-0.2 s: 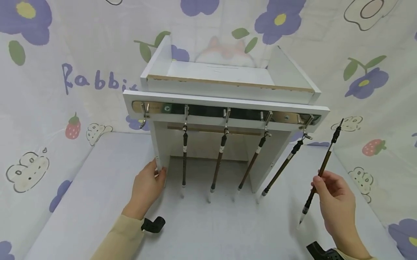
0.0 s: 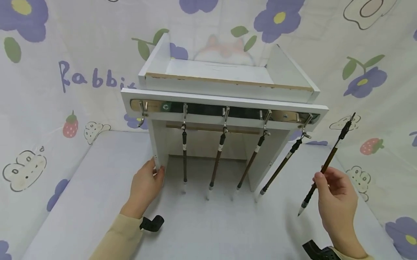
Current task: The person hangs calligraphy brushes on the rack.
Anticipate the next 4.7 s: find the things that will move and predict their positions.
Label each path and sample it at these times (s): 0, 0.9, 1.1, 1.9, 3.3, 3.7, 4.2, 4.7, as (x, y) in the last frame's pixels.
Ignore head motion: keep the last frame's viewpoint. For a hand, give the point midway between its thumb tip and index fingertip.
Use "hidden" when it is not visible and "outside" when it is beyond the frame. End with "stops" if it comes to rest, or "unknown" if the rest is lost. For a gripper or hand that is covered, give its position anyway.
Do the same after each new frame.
brown calligraphy brush with black ends and hanging loop: (325, 167) (317, 162) (310, 163) (275, 171) (223, 172) (203, 168) (183, 160) (178, 154)
right hand: (311, 167) (304, 168) (298, 169) (272, 172) (232, 174) (217, 173) (201, 167) (197, 164)

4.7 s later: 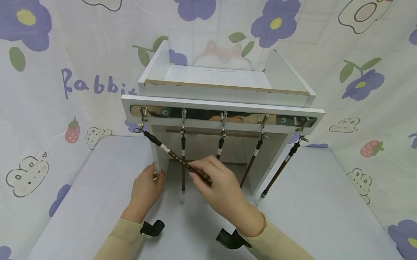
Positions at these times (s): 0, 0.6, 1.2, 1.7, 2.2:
brown calligraphy brush with black ends and hanging loop: (177, 158) (177, 160) (161, 164) (156, 165) (155, 165)
right hand: (196, 168) (194, 170) (175, 178) (168, 173) (172, 176)

